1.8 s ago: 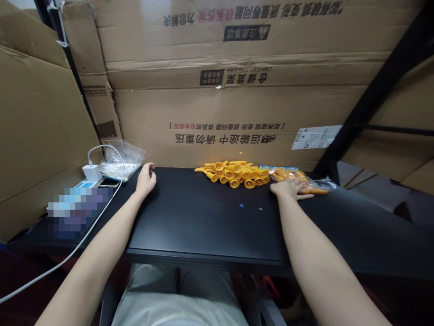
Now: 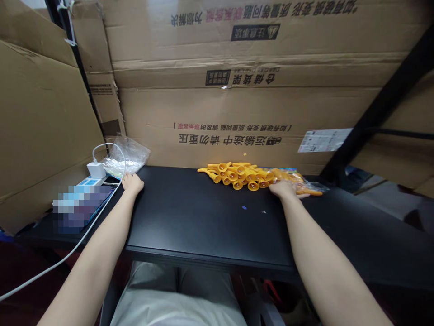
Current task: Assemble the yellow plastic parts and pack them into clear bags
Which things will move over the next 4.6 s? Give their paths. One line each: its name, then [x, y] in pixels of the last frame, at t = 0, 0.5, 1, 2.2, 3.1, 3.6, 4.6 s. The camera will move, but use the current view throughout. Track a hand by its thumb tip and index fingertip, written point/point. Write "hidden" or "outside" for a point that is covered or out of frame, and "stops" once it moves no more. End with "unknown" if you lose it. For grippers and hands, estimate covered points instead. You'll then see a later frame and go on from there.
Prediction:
clear bag with blue header: [130, 156] [138, 155] [170, 173] [180, 176] [177, 176] [173, 176] [168, 180]
left hand: [140, 182]/[136, 175] [142, 177]/[147, 174] [164, 182]/[176, 181] [156, 180]/[155, 177] [166, 181]/[167, 182] stops

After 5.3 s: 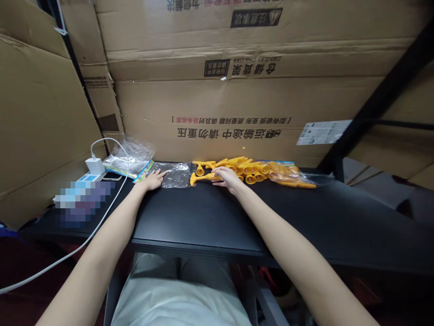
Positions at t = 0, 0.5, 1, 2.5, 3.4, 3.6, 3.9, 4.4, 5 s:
clear bag with blue header: [167, 175] [163, 174] [163, 174] [172, 174] [193, 177] [195, 178] [197, 178] [197, 180] [193, 182]
yellow plastic horn with flared tip: [205, 177] [198, 180] [196, 185] [184, 178] [185, 177] [188, 175] [185, 176] [183, 180] [178, 182]
left hand: [162, 177]/[166, 172] [179, 180]/[178, 181] [183, 191]/[177, 191] [143, 171]/[148, 166] [166, 173]/[167, 168] [167, 174]/[168, 170] [169, 175]/[170, 171] stops
right hand: [214, 175]/[213, 172] [209, 179]/[204, 175] [206, 190]/[206, 186] [193, 183]/[192, 181] [195, 183]/[195, 178] [196, 181]/[197, 178] [194, 182]/[196, 182] [191, 184]/[193, 185] [189, 191]/[188, 184]

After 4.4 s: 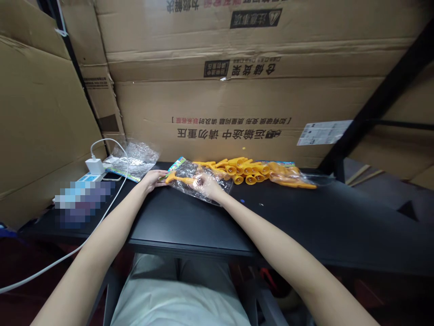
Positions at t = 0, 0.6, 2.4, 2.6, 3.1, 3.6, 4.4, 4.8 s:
clear bag with blue header: [197, 180] [193, 182] [170, 174] [170, 174] [170, 175] [170, 176] [183, 186] [184, 186]
yellow plastic horn with flared tip: [182, 180] [177, 182] [159, 180] [162, 179] [164, 179] [164, 179] [171, 189] [171, 190]
yellow plastic horn with flared tip: hidden hidden [207, 165] [207, 166] [212, 162] [204, 171] [185, 179] [184, 177]
left hand: [167, 175]/[169, 172] [168, 178]/[172, 170] [151, 173]/[148, 161] [160, 169]/[157, 160] [163, 172]/[160, 166] [163, 173]/[161, 168] [176, 181]/[173, 172] [171, 168]/[173, 167]
right hand: [190, 185]/[193, 185] [189, 192]/[187, 184] [203, 172]/[203, 166] [203, 169]/[203, 166] [214, 163]/[219, 161] [208, 168]/[212, 167] [189, 185]/[192, 184] [187, 183]/[193, 181]

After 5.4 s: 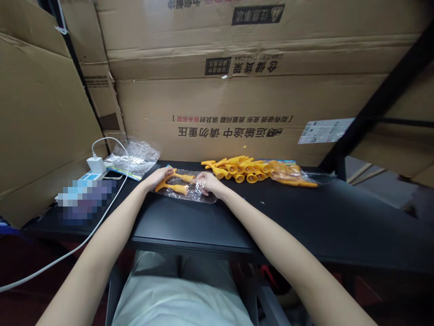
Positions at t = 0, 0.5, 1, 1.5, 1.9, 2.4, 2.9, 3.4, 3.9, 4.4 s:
clear bag with blue header: [185, 185] [187, 186] [185, 186] [176, 175] [175, 176] [175, 176] [174, 176] [175, 176] [181, 181] [180, 182]
yellow plastic horn with flared tip: [172, 187] [174, 190] [174, 190] [164, 182] [164, 182] [164, 182] [164, 182] [164, 182] [172, 187] [171, 187]
yellow plastic horn with flared tip: [182, 177] [183, 177] [183, 178] [170, 171] [169, 171] [169, 171] [169, 171] [169, 171] [178, 175] [177, 176]
yellow plastic horn: hidden hidden hidden [212, 165] [212, 166] [213, 174] [204, 177] [204, 174] [198, 174] [197, 174]
left hand: [170, 167]/[176, 169] [173, 168]/[177, 171] [179, 178]/[180, 173] [164, 172]/[165, 169] [163, 172]/[165, 170] [163, 172]/[165, 170] [164, 172]/[165, 170] [164, 172]/[164, 168] [172, 175]/[173, 171] [173, 177]/[176, 174]
right hand: [188, 181]/[194, 179] [190, 193]/[184, 190] [189, 187]/[190, 187] [205, 174]/[202, 171] [213, 175]/[212, 169] [213, 159]/[219, 151] [202, 179]/[198, 170] [212, 177]/[211, 178] [204, 177]/[204, 178] [204, 178]/[204, 179]

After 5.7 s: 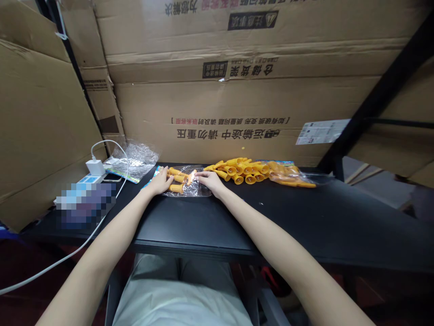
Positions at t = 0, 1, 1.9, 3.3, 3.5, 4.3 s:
yellow plastic horn with flared tip: [174, 188] [170, 185] [166, 183] [168, 185] [170, 187] [172, 187]
yellow plastic horn with flared tip: [178, 178] [172, 176] [169, 175] [171, 176] stops
yellow plastic horn: [178, 173] [171, 170] [168, 170] [169, 171] [171, 172] [173, 172]
yellow plastic horn: hidden [213, 168] hidden [198, 181] [195, 182] [192, 179]
right hand: [195, 178]/[192, 175] [215, 171]/[212, 168] unknown

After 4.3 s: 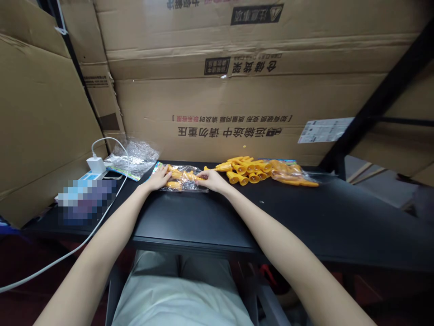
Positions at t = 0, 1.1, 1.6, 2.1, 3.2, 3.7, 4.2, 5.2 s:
yellow plastic horn: [193, 177] [197, 183] [193, 185] [186, 181] [178, 178] [179, 178] [180, 180] [186, 185]
yellow plastic horn: [214, 169] [214, 169] [214, 169] [214, 169] [212, 169] [211, 167] [199, 174] [192, 180]
right hand: [195, 183]/[194, 180] [201, 177]/[201, 171] [196, 184]/[195, 179] [193, 181]/[193, 175] [209, 171]/[209, 174] [215, 171]/[212, 170] [202, 176]/[200, 175] [190, 181]/[189, 179]

